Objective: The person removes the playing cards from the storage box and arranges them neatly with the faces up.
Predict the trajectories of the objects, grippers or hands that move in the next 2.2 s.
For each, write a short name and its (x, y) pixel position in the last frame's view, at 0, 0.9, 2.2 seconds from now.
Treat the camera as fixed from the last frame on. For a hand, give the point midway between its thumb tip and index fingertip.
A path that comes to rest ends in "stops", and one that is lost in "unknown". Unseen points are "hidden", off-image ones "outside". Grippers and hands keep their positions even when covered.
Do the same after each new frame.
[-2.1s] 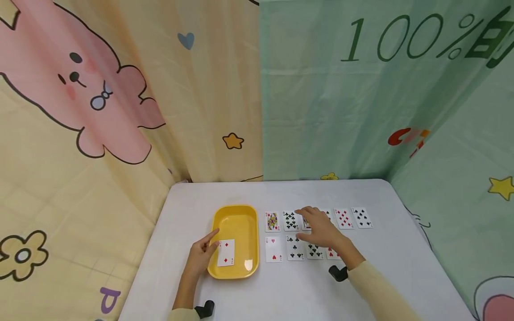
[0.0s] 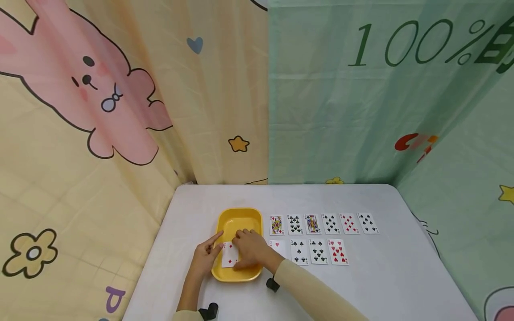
two of diamonds playing card: (230, 255) (237, 249) (326, 231)
right hand: (231, 258) (238, 251) (327, 234)

